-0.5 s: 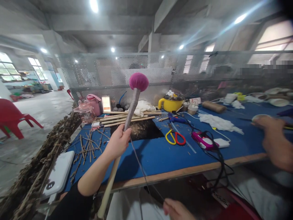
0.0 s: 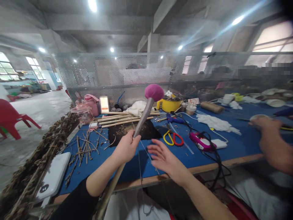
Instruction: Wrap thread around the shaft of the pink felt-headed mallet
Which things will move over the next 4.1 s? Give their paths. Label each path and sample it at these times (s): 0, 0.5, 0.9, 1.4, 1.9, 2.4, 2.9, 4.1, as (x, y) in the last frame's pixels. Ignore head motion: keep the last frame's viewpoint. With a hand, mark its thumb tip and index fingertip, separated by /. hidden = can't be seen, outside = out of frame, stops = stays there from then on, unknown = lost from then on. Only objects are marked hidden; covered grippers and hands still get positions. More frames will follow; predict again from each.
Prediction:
pink felt-headed wooden mallet: (133, 141) (127, 133) (131, 134) (135, 137) (137, 137) (132, 139) (134, 138) (133, 136)
right hand: (152, 164)/(150, 143) (133, 130)/(135, 130) (133, 127)/(131, 128) (136, 127)/(136, 129) (136, 129)/(135, 131) (135, 131)/(133, 130) (137, 131)/(134, 130) (135, 128)/(133, 128)

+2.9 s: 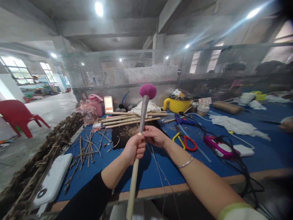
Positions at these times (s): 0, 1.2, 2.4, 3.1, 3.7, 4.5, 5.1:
left hand: (144, 135)/(143, 139) (145, 136)/(139, 132) (144, 136)/(143, 134) (144, 136)/(143, 136) (144, 134)/(141, 134) (145, 137)/(141, 136) (144, 135)/(144, 137)

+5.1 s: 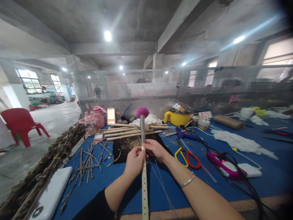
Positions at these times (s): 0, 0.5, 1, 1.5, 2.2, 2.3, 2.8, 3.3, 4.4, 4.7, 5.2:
left hand: (146, 149)/(146, 151) (147, 152)/(142, 153) (148, 153)/(144, 152) (145, 148)/(143, 148) (145, 148)/(143, 148) (145, 148)/(143, 148) (146, 149)/(145, 153) (148, 152)/(143, 156) (145, 148)/(146, 154) (146, 157)/(142, 157) (147, 149)/(148, 153)

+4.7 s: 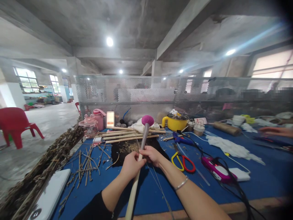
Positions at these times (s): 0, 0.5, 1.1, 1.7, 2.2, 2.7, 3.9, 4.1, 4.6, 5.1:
left hand: (144, 160)/(140, 160) (145, 152)/(146, 156) (142, 153)/(140, 154) (140, 153)/(140, 154) (138, 150)/(140, 154) (143, 148)/(142, 154) (149, 159)/(143, 160) (148, 157)/(148, 159) (149, 161)/(143, 162) (149, 162)/(143, 162)

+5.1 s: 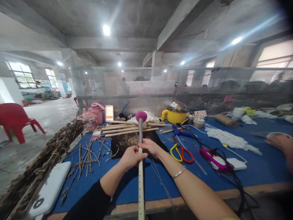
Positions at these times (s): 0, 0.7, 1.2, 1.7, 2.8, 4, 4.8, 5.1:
pink felt-headed wooden mallet: (141, 154) (141, 153) (141, 153) (142, 152) (140, 152) (137, 148) (135, 152) (135, 151)
left hand: (148, 154)/(142, 154) (148, 153)/(140, 153) (147, 152)/(145, 154) (147, 151)/(143, 153) (144, 149)/(139, 148) (138, 141)/(140, 146) (136, 142)/(138, 147) (137, 141)/(137, 145)
right hand: (138, 145)/(141, 145) (139, 144)/(141, 145) (139, 144)/(141, 145) (140, 142)/(142, 143) (139, 142)/(141, 144) (139, 144)/(137, 140) (139, 142)/(138, 144) (137, 143)/(140, 146)

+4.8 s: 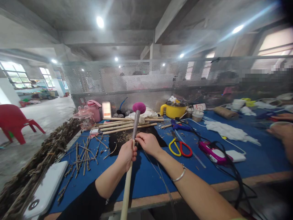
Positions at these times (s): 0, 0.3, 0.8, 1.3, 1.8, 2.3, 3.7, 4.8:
thin grey thread: (157, 170) (155, 168) (152, 169) (154, 169) (154, 169) (154, 168) (153, 164) (154, 164)
left hand: (134, 139)/(136, 143) (134, 137)/(135, 142) (134, 138)/(135, 145) (134, 137)/(134, 143) (134, 134)/(138, 137) (139, 138)/(141, 140) (142, 141)/(137, 145) (142, 145)/(138, 146)
right hand: (136, 138)/(136, 141) (135, 139)/(137, 142) (134, 144)/(134, 134) (135, 136)/(138, 141) (135, 138)/(135, 139) (138, 137)/(136, 138) (135, 137)/(139, 140) (136, 140)/(140, 142)

